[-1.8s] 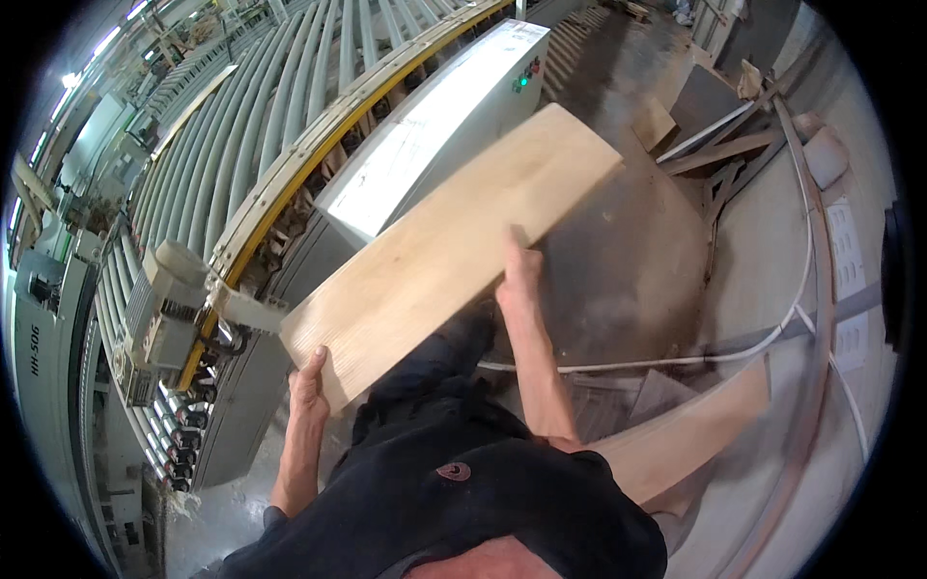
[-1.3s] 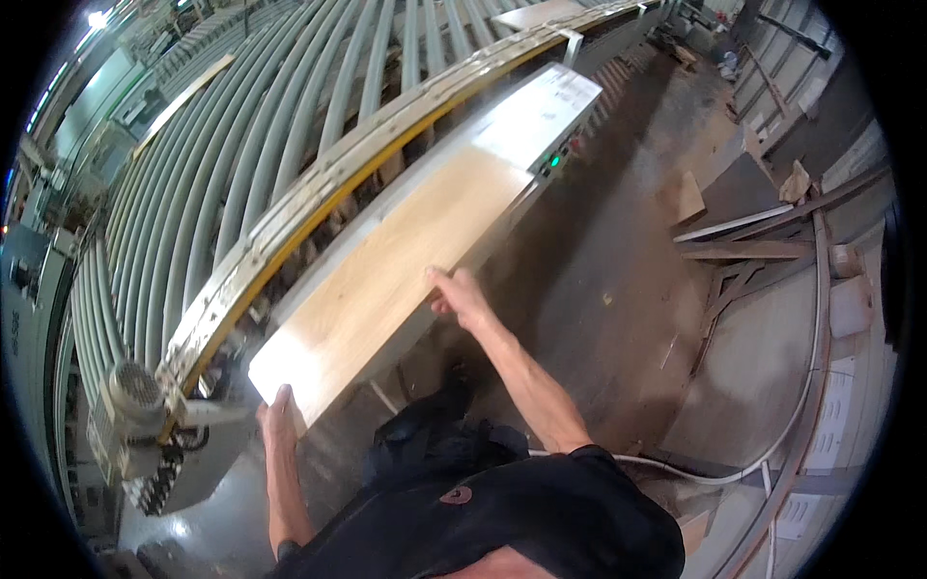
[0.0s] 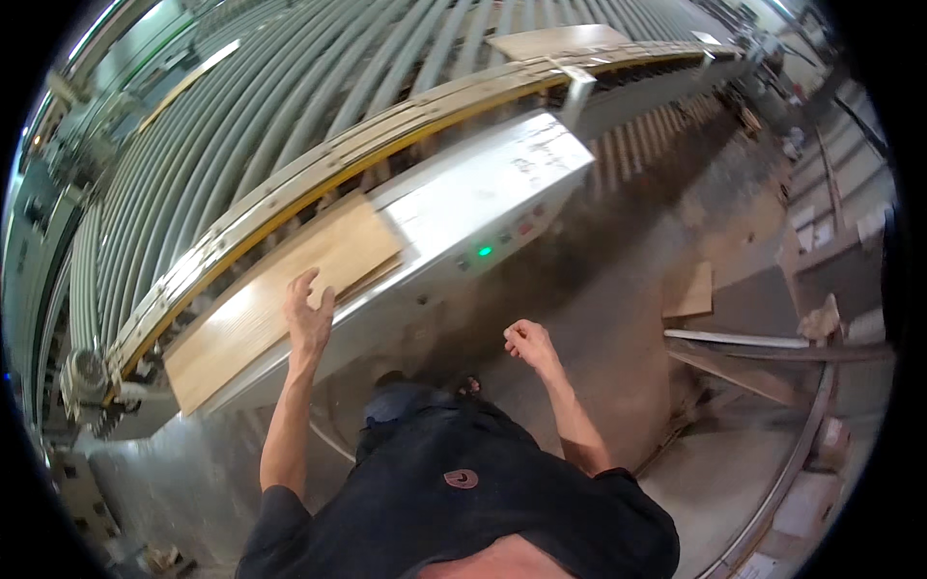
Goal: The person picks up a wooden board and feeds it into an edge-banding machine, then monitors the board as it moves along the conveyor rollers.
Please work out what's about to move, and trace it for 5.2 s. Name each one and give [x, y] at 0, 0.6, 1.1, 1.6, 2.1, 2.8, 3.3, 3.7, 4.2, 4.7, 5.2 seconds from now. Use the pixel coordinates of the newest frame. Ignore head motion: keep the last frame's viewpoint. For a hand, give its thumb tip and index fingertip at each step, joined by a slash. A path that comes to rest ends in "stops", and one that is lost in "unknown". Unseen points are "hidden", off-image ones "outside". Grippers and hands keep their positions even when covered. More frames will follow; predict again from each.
light wooden board: [278, 301] [294, 277] stops
left hand: [325, 292]/[312, 272] [467, 186]/[464, 167] [464, 194]/[454, 173] [474, 178]/[460, 159] [475, 182]/[463, 162] [459, 192]/[451, 172] [447, 194]/[443, 177] [447, 193]/[441, 178] [445, 194]/[439, 177] [455, 193]/[447, 176] [462, 192]/[451, 177]
right hand: [507, 334]/[508, 340] [572, 304]/[570, 309] [580, 163]/[585, 158] [551, 141]/[559, 148] [551, 143]/[557, 149] [554, 159]/[552, 162] [538, 148]/[542, 156] [536, 147]/[540, 156] [536, 144]/[539, 155] [543, 147]/[547, 157] [549, 146]/[553, 155]

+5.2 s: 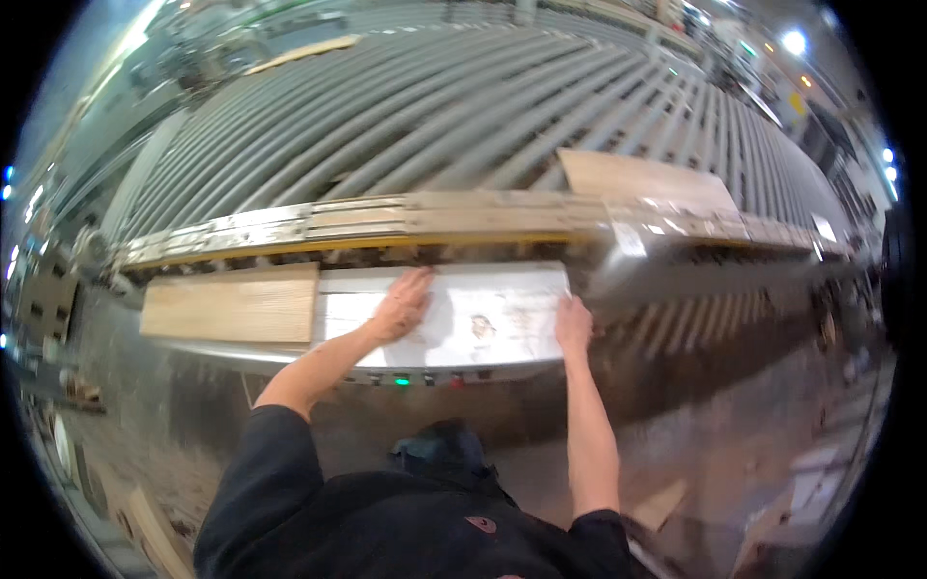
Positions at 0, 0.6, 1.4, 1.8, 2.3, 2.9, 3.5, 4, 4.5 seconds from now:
left hand: [428, 298]/[429, 276] [412, 298]/[418, 276] [411, 291]/[414, 272] [412, 291]/[414, 272] [411, 291]/[413, 273] [411, 292]/[416, 273] [409, 292]/[414, 273] [427, 296]/[428, 276] [432, 298]/[431, 277]
right hand: [563, 295]/[566, 305] [549, 302]/[550, 306] [545, 285]/[547, 298] [547, 286]/[550, 299] [545, 286]/[548, 298] [546, 286]/[549, 298] [540, 294]/[542, 297] [561, 289]/[565, 302] [564, 292]/[566, 306]

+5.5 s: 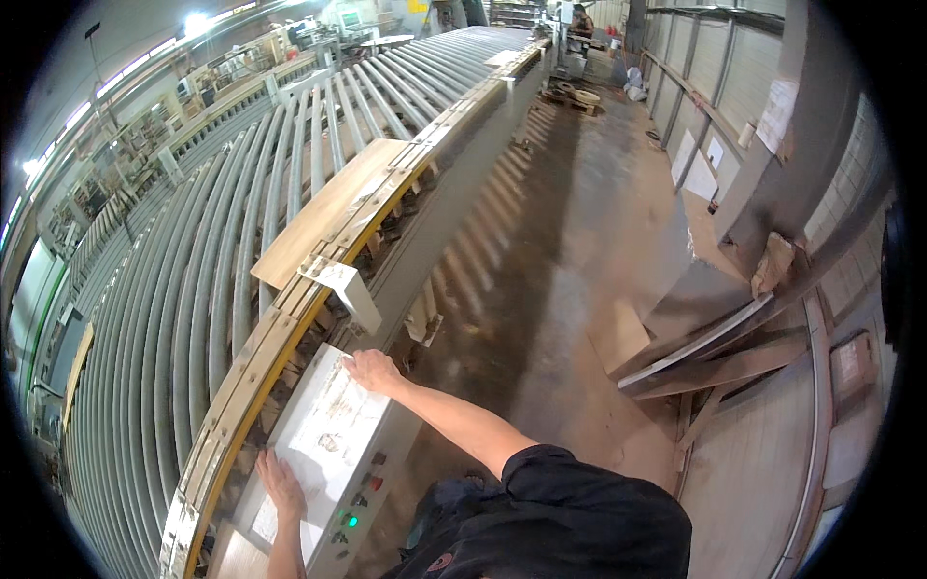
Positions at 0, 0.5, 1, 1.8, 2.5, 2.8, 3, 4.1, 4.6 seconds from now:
left hand: [282, 463]/[272, 451] [279, 465]/[268, 451] [277, 463]/[266, 449] [279, 481]/[265, 466] [285, 490]/[273, 474] [287, 491]/[271, 472] [304, 475]/[287, 456] [245, 503]/[227, 481] [190, 502]/[175, 486]
right hand: [344, 360]/[361, 365] [341, 361]/[358, 365] [342, 362]/[358, 365] [424, 473]/[421, 483] [380, 524]/[376, 531] [379, 528]/[379, 528] [397, 513]/[397, 511] [389, 518]/[397, 513] [389, 522]/[399, 515]

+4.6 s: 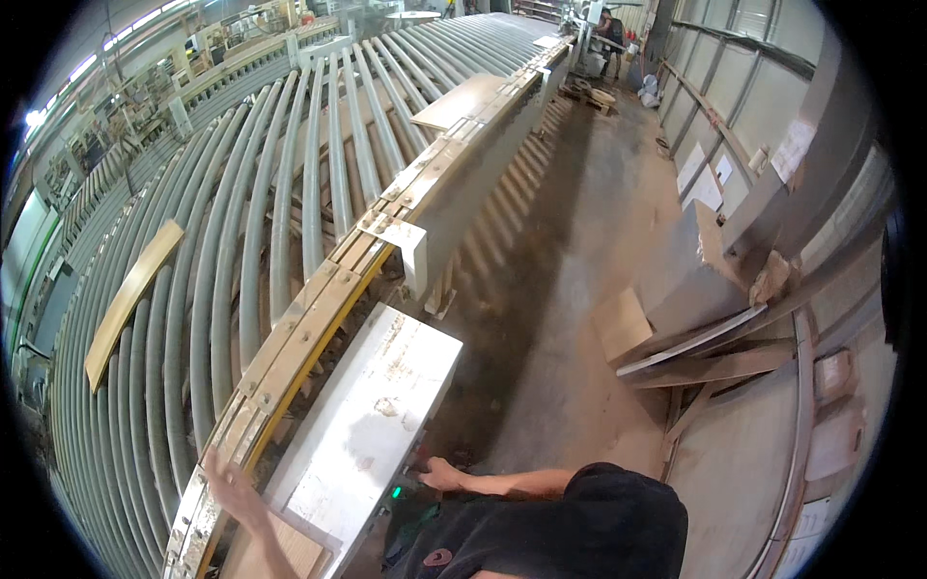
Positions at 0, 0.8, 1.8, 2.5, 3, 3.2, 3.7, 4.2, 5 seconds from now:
light wooden board: [129, 298] [196, 263] [285, 282] [311, 256] [309, 258] [316, 256] [246, 319] [232, 394] [205, 395]
left hand: [226, 465]/[208, 448] [157, 310]/[146, 300] [239, 333]/[225, 314] [260, 302]/[248, 285] [255, 301]/[244, 290] [251, 299]/[239, 302] [157, 366]/[152, 379] [171, 476]/[153, 463] [187, 481]/[175, 466]
right hand: [416, 476]/[423, 471] [448, 485]/[462, 480] [438, 492]/[450, 486] [446, 492]/[459, 483] [423, 409]/[422, 400] [364, 397]/[359, 388] [354, 415]/[349, 408] [319, 440]/[315, 433] [351, 495]/[345, 486]

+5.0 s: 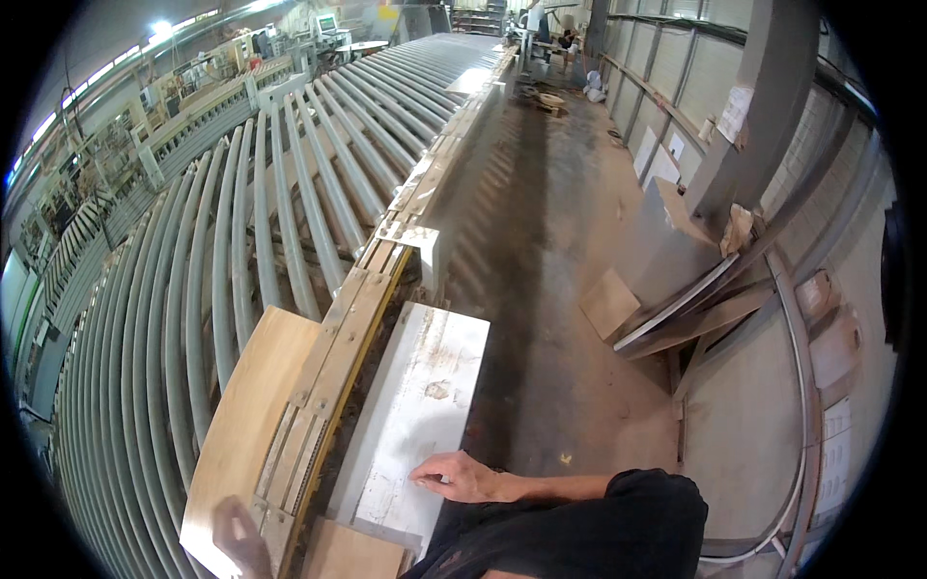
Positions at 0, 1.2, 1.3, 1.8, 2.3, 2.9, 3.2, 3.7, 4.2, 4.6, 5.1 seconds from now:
left hand: [244, 512]/[227, 498] [440, 507]/[433, 505] [442, 505]/[435, 502] [437, 482]/[436, 477] [422, 503]/[417, 498] [380, 543]/[377, 539] [381, 453]/[378, 445] [362, 463]/[345, 448] stops
right hand: [423, 481]/[413, 475] [490, 416]/[484, 413] [487, 412]/[482, 407] [485, 404]/[480, 399] [445, 410]/[440, 405] [427, 366]/[421, 357] [432, 359]/[426, 351] [447, 317]/[455, 321] stops

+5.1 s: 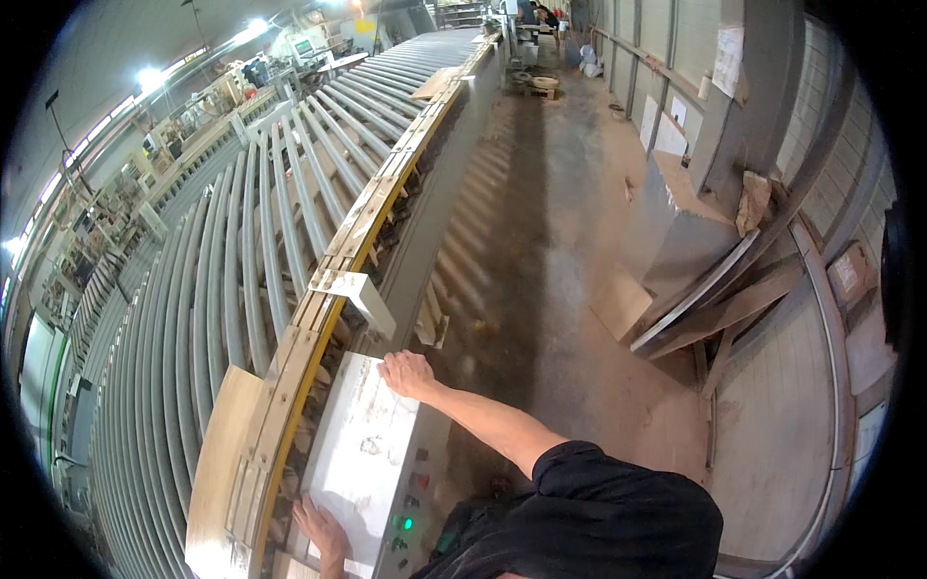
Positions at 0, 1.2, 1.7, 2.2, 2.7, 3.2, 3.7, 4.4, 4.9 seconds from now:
left hand: [323, 511]/[305, 496] [322, 510]/[305, 496] [323, 511]/[306, 498] [324, 511]/[307, 497] [330, 506]/[313, 492] [332, 508]/[314, 494] [226, 492]/[190, 470] unknown
right hand: [381, 367]/[395, 366] [382, 367]/[396, 367] [383, 367]/[397, 367] [384, 367]/[397, 367] [388, 361]/[403, 361] [388, 360]/[404, 361] [393, 355]/[410, 356] [394, 354]/[408, 351] [384, 346]/[396, 348]

